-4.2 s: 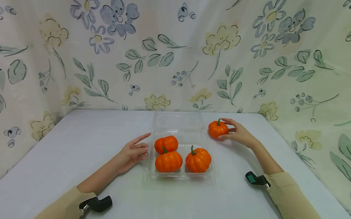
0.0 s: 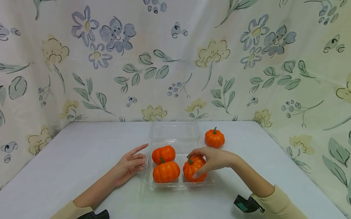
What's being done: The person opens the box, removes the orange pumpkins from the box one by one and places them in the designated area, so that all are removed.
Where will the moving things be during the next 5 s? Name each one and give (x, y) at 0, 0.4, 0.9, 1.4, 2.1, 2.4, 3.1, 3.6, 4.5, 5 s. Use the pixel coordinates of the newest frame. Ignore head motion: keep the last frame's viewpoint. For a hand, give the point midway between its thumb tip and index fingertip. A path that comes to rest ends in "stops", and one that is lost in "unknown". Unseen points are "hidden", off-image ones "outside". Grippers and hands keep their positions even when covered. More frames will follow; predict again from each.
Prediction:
small orange pumpkin: (195, 169) (196, 166) (196, 163) (197, 159) (200, 156) (202, 153) (208, 148) (213, 142) (224, 134) (227, 132)
right hand: (191, 168) (192, 164) (193, 162) (195, 159) (199, 154) (201, 153) (207, 148) (213, 142) (224, 133) (228, 130)

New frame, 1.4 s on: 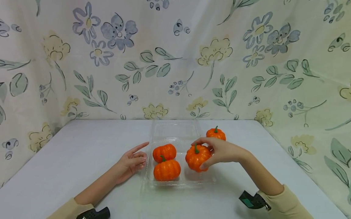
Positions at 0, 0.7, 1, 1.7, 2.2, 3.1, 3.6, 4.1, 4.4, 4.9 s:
small orange pumpkin: (199, 158) (202, 155) (204, 152) (209, 147) (215, 141) (225, 133) (228, 131) (232, 128) (234, 127) (237, 128)
right hand: (196, 158) (200, 154) (202, 152) (208, 147) (215, 141) (226, 132) (229, 129) (234, 126) (236, 125) (239, 125)

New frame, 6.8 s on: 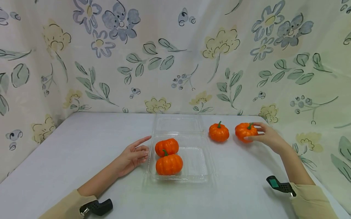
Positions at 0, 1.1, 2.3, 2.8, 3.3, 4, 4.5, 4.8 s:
right hand: (250, 131) (249, 134) (250, 131) (251, 128) (249, 124) (238, 121) (229, 122) (223, 125)

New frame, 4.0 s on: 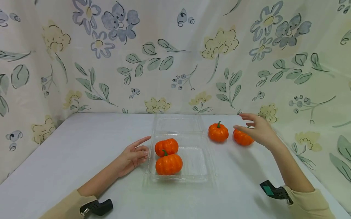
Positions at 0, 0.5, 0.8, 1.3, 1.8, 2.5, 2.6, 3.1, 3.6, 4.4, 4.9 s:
right hand: (237, 121) (228, 122) (222, 124) (212, 130) (203, 137) (193, 143) (191, 143) (182, 143) (172, 146) (164, 145) (164, 146)

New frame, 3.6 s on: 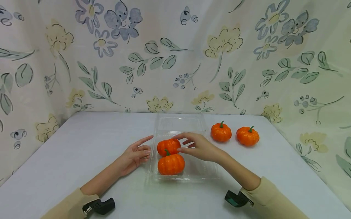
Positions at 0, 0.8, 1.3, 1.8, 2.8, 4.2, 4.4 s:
small orange pumpkin: (168, 147) (167, 147) (166, 147) (167, 144) (175, 140) (187, 144) (188, 145)
right hand: (175, 146) (167, 144) (167, 145) (168, 143) (178, 136) (191, 137) (191, 137)

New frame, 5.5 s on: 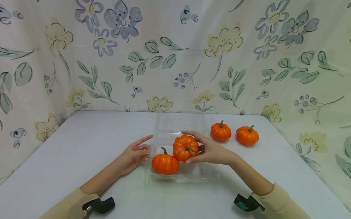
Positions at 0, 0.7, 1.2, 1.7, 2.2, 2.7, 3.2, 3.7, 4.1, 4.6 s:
small orange pumpkin: (185, 148) (186, 148) (192, 146) (197, 147) (202, 146) (207, 146) (212, 145) (218, 144) (222, 145) (224, 146)
right hand: (184, 147) (183, 148) (187, 145) (194, 146) (201, 146) (208, 145) (213, 145) (219, 144) (223, 144) (226, 144)

